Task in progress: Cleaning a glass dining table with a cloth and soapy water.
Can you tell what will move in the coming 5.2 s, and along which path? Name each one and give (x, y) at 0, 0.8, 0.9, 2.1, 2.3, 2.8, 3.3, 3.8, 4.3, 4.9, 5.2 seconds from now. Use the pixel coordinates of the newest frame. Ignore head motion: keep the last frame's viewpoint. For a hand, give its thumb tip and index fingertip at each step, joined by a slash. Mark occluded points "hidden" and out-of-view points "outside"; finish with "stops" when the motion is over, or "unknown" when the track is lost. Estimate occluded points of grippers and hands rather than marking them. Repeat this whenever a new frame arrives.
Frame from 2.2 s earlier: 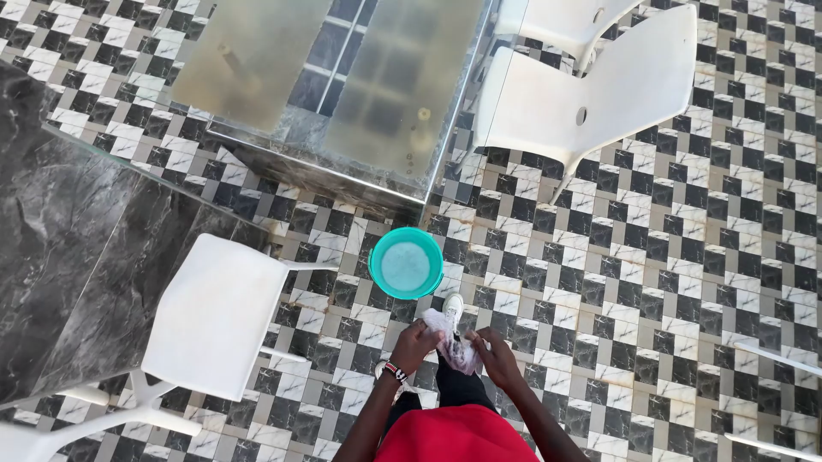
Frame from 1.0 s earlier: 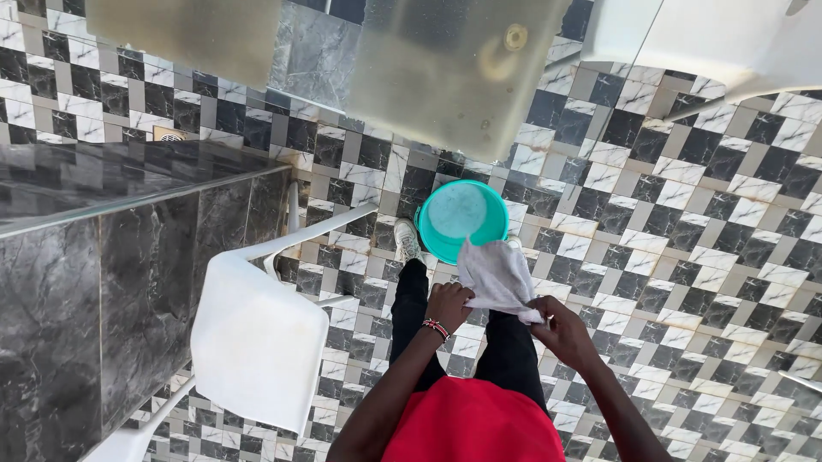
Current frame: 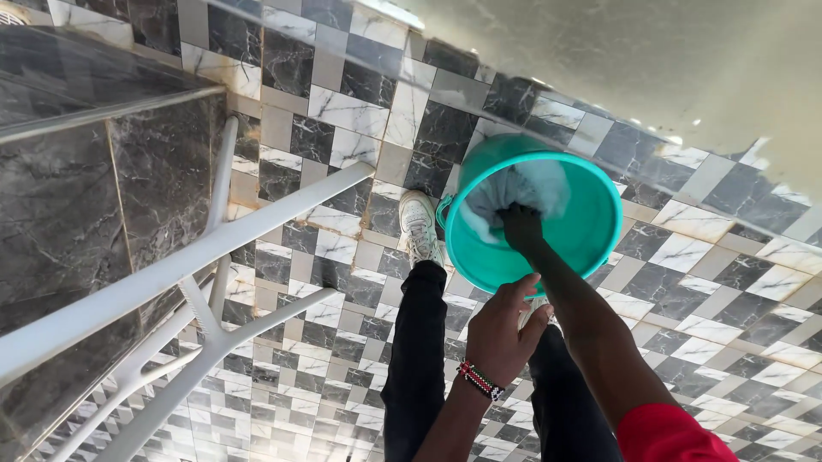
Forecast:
pale lilac cleaning cloth: (503, 195) (528, 249) (533, 264) (590, 430) (566, 431) outside outside outside hidden hidden hidden
left hand: (549, 310)/(536, 275) (507, 273)/(501, 270) (503, 270)/(504, 270) outside outside (609, 378)/(624, 385) (632, 454)/outside outside unknown
right hand: (501, 224)/(497, 211) (547, 271)/(538, 259) (558, 289)/(549, 274) (567, 266)/(565, 277) (602, 298)/(586, 295) outside outside outside/(787, 406) unknown

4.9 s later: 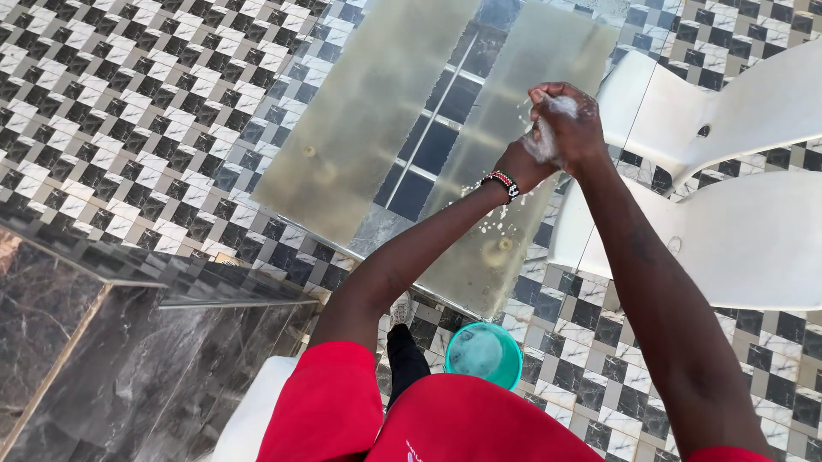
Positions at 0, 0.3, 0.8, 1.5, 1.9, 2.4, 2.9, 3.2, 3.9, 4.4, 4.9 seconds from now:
pale lilac cleaning cloth: (547, 131) (514, 76) outside (478, 156) (535, 162) (491, 155) (535, 69) (524, 63) (405, 208) (383, 203) (378, 251)
left hand: (564, 164)/(551, 153) (513, 104)/(506, 84) outside (487, 158)/(490, 166) (523, 143)/(551, 151) (511, 178)/(508, 184) (545, 89)/(528, 75) (513, 92)/(512, 60) (407, 193)/(410, 186) (383, 168)/(388, 166) (360, 208)/(360, 211)
right hand: (531, 104)/(532, 97) (517, 27)/(511, 37) outside (521, 174)/(496, 171) (575, 134)/(568, 127) (474, 128)/(467, 128) (542, 13)/(540, 33) (549, 29)/(545, 48) (409, 218)/(417, 215) (399, 232)/(409, 230) (416, 292)/(419, 289)

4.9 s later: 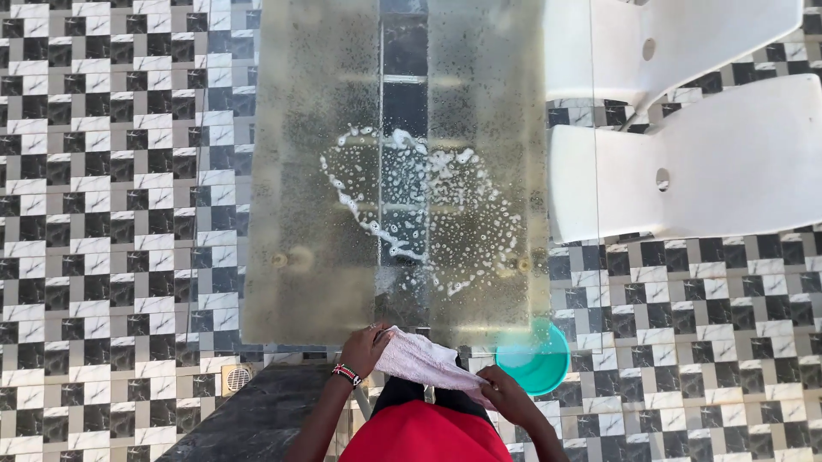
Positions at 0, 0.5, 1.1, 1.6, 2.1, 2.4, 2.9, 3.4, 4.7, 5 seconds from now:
pale lilac cleaning cloth: (426, 363) (451, 255) (460, 247) (412, 181) (368, 263) (440, 252) (386, 265) (371, 290) (293, 301) (238, 300)
left hand: (390, 333)/(387, 329) (417, 243)/(398, 224) (471, 255)/(462, 227) (409, 198)/(402, 172) (379, 280)/(351, 273) (449, 269)/(428, 254) (376, 282)/(375, 257) (378, 313)/(364, 288) (300, 293)/(265, 288) (240, 291)/(203, 294)
right hand: (482, 384)/(481, 375) (467, 260)/(479, 240) (463, 266)/(479, 251) (400, 207)/(417, 186) (386, 291)/(381, 265) (454, 271)/(457, 245) (370, 303)/(380, 277) (383, 332)/(387, 300) (345, 346)/(337, 335) (380, 326)/(374, 320)

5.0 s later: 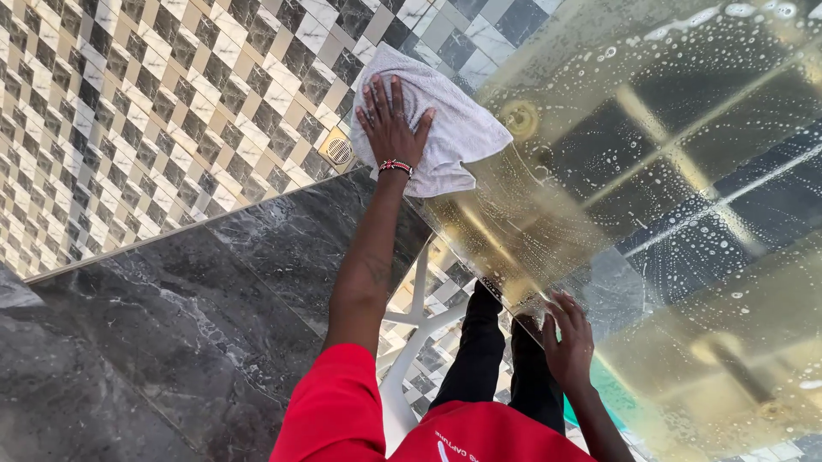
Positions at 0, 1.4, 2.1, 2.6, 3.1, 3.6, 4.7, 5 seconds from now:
pale lilac cleaning cloth: (424, 124) (396, 143) (383, 129) (515, 278) (617, 408) outside (800, 372) (613, 346)
left hand: (434, 115)/(394, 81) (372, 149)/(371, 150) (343, 128)/(353, 141) (510, 285)/(513, 274) (633, 413)/(633, 401) outside (532, 298)/(492, 277) (528, 296)/(491, 274)

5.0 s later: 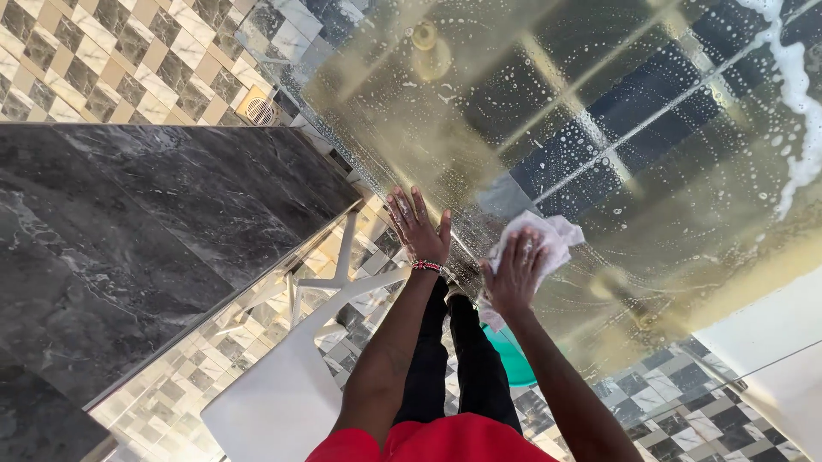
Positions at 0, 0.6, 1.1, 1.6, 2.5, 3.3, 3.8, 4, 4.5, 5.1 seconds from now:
pale lilac cleaning cloth: (529, 261) (561, 214) (565, 103) (609, 182) (445, 166) (616, 285) (688, 258) (702, 234) (673, 350) (676, 356)
left hand: (449, 211)/(412, 187) (443, 209)/(412, 186) (441, 208)/(414, 185) (440, 208)/(412, 185) (471, 252)/(424, 214) (474, 243)/(455, 187) (494, 205)/(475, 164) (493, 200)/(473, 160) (490, 198)/(474, 162) (484, 202)/(456, 177)
right hand: (492, 254)/(527, 227) (520, 211)/(568, 183) (519, 108)/(560, 74) (566, 180)/(612, 143) (412, 186)/(427, 144) (572, 270)/(616, 254) (656, 228)/(714, 227) (650, 234)/(702, 228) (655, 318)/(704, 330) (643, 332)/(694, 330)

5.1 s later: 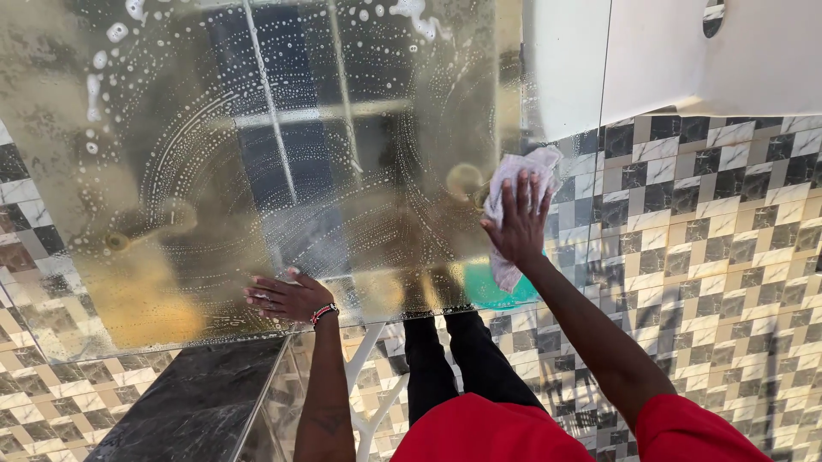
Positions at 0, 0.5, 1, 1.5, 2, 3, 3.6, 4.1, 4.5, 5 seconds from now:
pale lilac cleaning cloth: (519, 208) (411, 94) (559, 103) (561, 111) (576, 234) (588, 207) (561, 136) (516, 215) (527, 285) (573, 257)
left hand: (289, 266)/(250, 277) (331, 243)/(288, 254) (343, 238)/(299, 241) (350, 235)/(302, 241) (352, 231)/(302, 236) (416, 247)/(377, 246) (533, 235)/(475, 242) (509, 250)/(470, 244) (540, 295)/(523, 297) (541, 270)/(548, 255)
right hand: (482, 218)/(508, 176) (374, 121)/(391, 75) (518, 99)/(553, 69) (517, 120)/(544, 82) (540, 232)/(575, 206) (584, 189)/(604, 170) (572, 185)/(557, 145) (523, 255)/(503, 231) (554, 312)/(527, 306) (579, 289)/(573, 277)

